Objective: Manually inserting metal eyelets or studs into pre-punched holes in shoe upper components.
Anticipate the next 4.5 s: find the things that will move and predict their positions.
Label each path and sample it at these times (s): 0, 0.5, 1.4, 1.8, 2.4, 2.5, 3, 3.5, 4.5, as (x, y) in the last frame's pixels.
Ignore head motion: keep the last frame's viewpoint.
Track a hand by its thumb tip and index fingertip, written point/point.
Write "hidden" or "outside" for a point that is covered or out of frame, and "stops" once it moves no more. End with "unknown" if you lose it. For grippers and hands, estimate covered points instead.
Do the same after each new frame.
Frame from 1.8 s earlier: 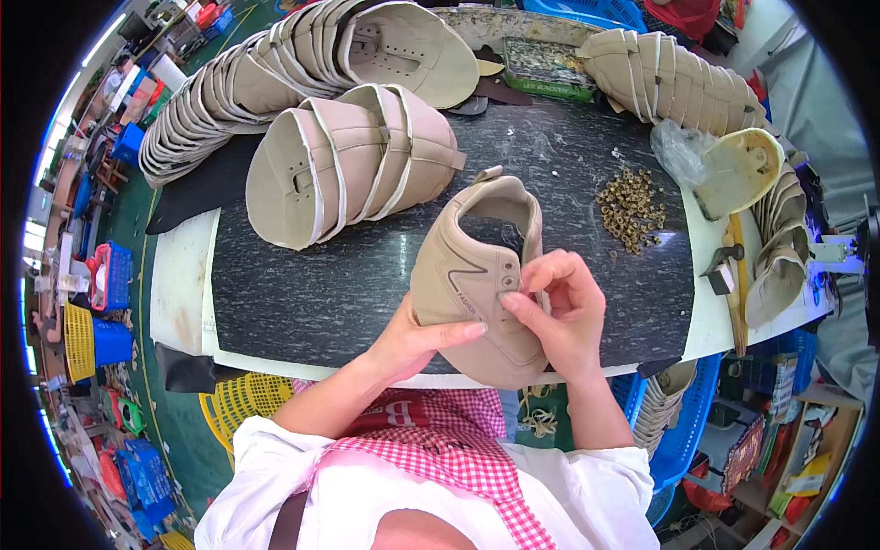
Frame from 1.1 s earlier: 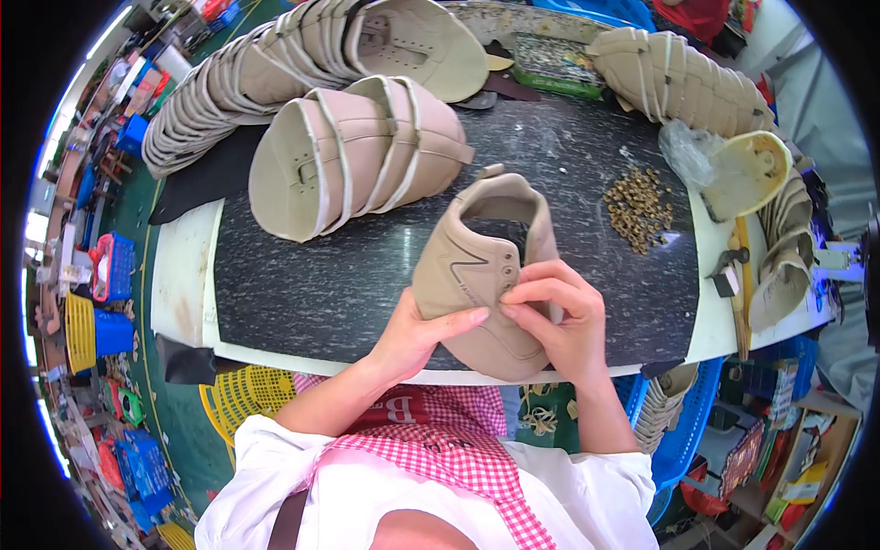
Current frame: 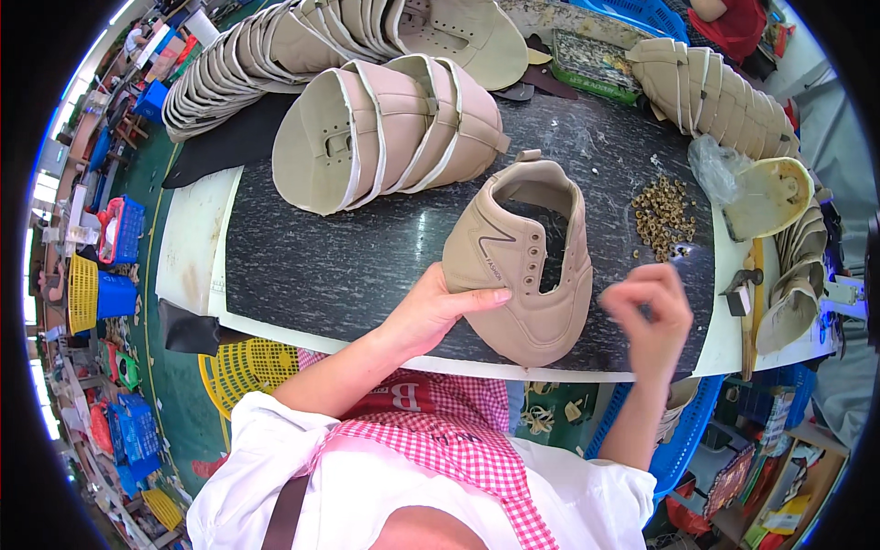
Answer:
beige shoe upper: (520, 264) (513, 267) (508, 204) (519, 235) (519, 220) (520, 219) (525, 235) (523, 255) (543, 261)
left hand: (507, 297)/(514, 259) (511, 319)/(520, 275) (500, 280)/(498, 237) (509, 302)/(510, 259) (514, 288)/(507, 245) (517, 292)/(510, 251) (511, 310)/(513, 276) (515, 327)/(532, 301) (540, 350)/(567, 305)
right hand: (603, 301)/(612, 292) (530, 311)/(560, 285) (562, 278)/(567, 268) (525, 303)/(533, 290) (595, 294)/(600, 284) (555, 288)/(557, 277) (537, 310)/(547, 325) (540, 328)/(555, 311) (560, 327)/(583, 336)

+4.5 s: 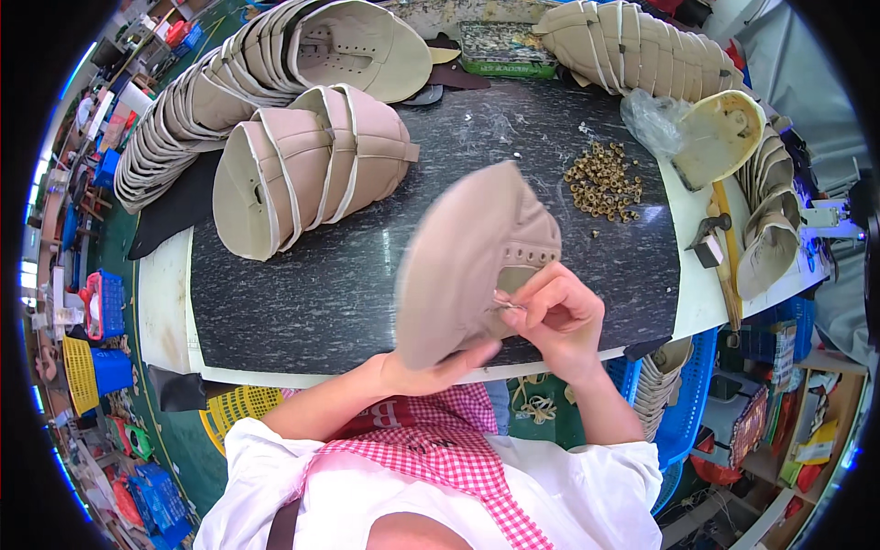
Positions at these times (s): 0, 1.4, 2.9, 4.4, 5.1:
beige shoe upper: (474, 261) (448, 251) (604, 194) (388, 50) (388, 50)
beige shoe upper: (256, 191) (256, 191) (256, 191) (464, 282) (452, 277)
left hand: (490, 350)/(506, 301) (480, 344)/(488, 295) (523, 234)/(569, 189) (404, 289)/(438, 266) (434, 258)/(460, 218)
right hand: (507, 324)/(531, 328) (514, 313)/(525, 294) (616, 246)/(627, 228) (494, 278)/(492, 265) (648, 233)/(659, 225)

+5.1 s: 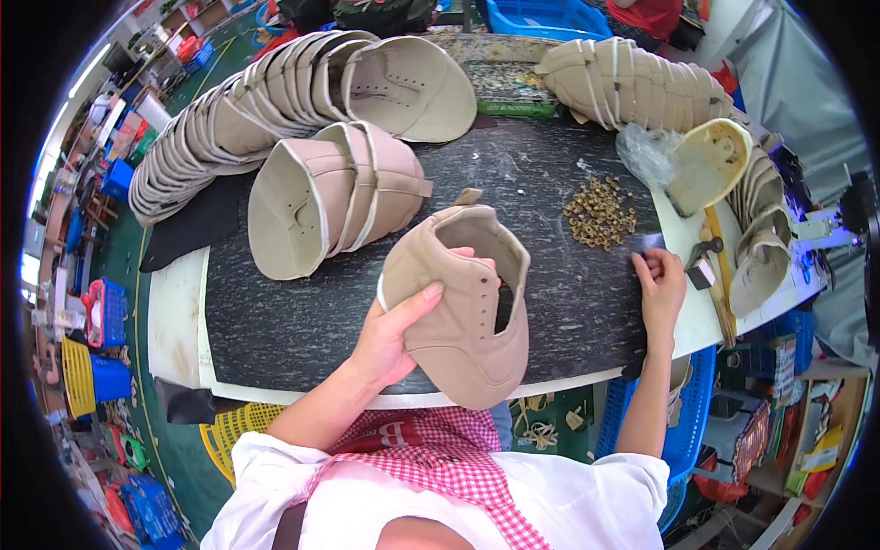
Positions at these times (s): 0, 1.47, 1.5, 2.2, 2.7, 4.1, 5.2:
beige shoe upper: (458, 305) (464, 297) (463, 297) (478, 296) (470, 303) (474, 302) (466, 294)
left hand: (446, 286)/(467, 250) (450, 311)/(451, 262) (451, 314)/(453, 265) (484, 345)/(476, 283) (457, 326)/(454, 281) (470, 334)/(465, 291) (449, 323)/(449, 288)
right hand: (641, 259)/(651, 250) (541, 298)/(546, 287) (512, 313)/(517, 303) (509, 323)/(534, 318) (601, 277)/(606, 264) (499, 332)/(499, 320) (567, 285)/(569, 273)

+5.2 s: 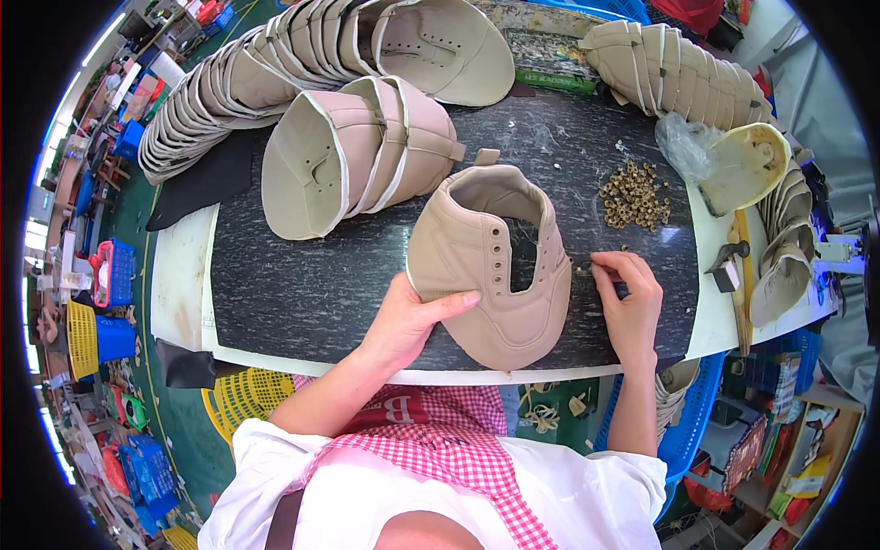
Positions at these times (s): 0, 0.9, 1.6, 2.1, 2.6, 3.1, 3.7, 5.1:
beige shoe upper: (491, 268) (446, 276) (441, 222) (462, 244) (456, 227) (450, 230) (472, 240) (467, 233)
small brass eyelet: hidden (619, 248) (619, 248) (619, 248) (615, 252) (611, 254) (501, 299) hidden
left hand: (475, 298)/(476, 260) (452, 333)/(447, 289) (436, 288)/(434, 251) (455, 320)/(448, 272) (465, 290)/(458, 251) (458, 291)/(450, 259) (481, 318)/(474, 270) (492, 308)/(500, 258)
right hand: (597, 270)/(601, 258) (474, 323)/(498, 303) (535, 306)/(538, 295) (473, 309)/(491, 309) (575, 288)/(582, 272) (614, 266)/(619, 256) (500, 308)/(504, 300) (608, 249)/(617, 234)

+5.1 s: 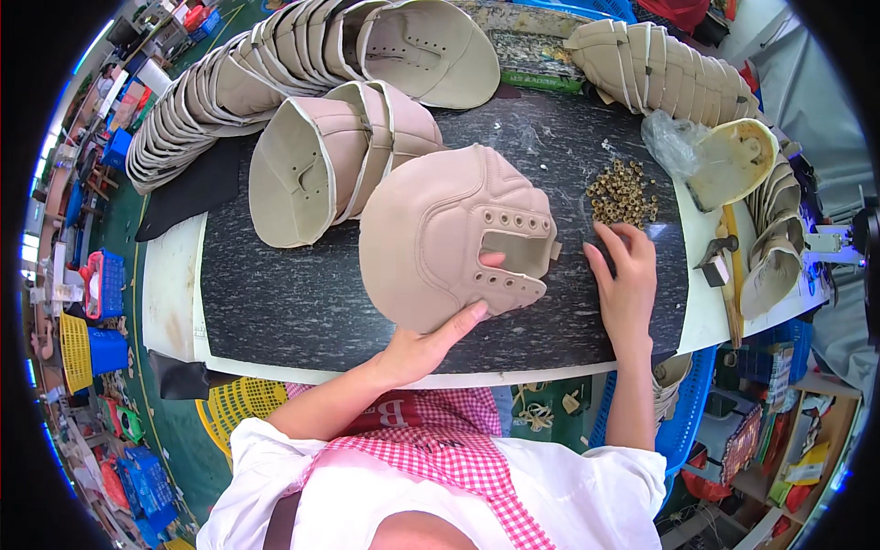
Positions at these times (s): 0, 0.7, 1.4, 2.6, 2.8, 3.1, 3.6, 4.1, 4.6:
beige shoe upper: (457, 236) (467, 239) (467, 232) (464, 67) stops
beige shoe upper: (300, 172) (300, 172) (300, 172) (300, 172) (300, 172) (277, 155) (449, 306) (445, 305) (456, 289)
left hand: (483, 311)/(489, 261) (486, 313)/(499, 274) (492, 302)/(498, 252) (437, 92)/(454, 60) (395, 103)/(383, 25) (253, 223)/(252, 204) (401, 332)/(422, 265) (433, 310)/(450, 253) (435, 300)/(436, 250)
right hand: (597, 249)/(607, 233) (524, 302)/(527, 288) (623, 220)/(625, 216) (642, 224)/(650, 212) (647, 226)/(652, 222) (655, 227)/(658, 224) (501, 312)/(500, 294) (488, 303)/(487, 285) (611, 248)/(618, 233)

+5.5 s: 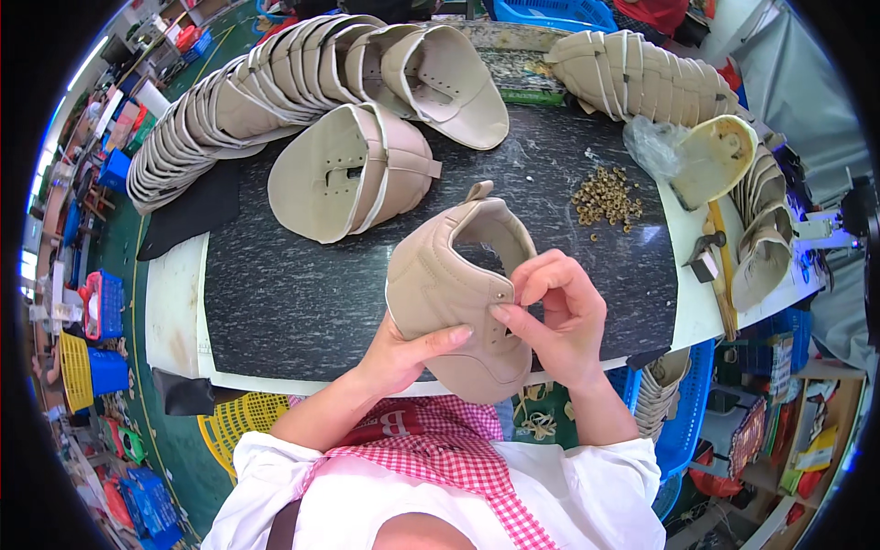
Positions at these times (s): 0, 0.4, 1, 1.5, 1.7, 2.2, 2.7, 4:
beige shoe upper: (463, 298) (463, 293) (456, 298) (463, 289) (467, 289) (466, 285) (465, 285) (457, 229)
small brass eyelet: (593, 236) (593, 236) (593, 236) (587, 249) (513, 306) hidden hidden hidden
left hand: (468, 341)/(468, 275) (448, 304)/(451, 263) (456, 334)/(448, 274) (450, 304)/(446, 262) (458, 305)/(457, 262) (467, 329)/(467, 278) (455, 314)/(459, 278) (431, 286)/(438, 260)
right hand: (501, 315)/(525, 296) (618, 248)/(627, 233) (486, 329)/(498, 312) (588, 267)/(596, 248) (522, 320)/(525, 308) (505, 312)/(523, 284) (597, 261)/(601, 248) (622, 225)/(629, 213)

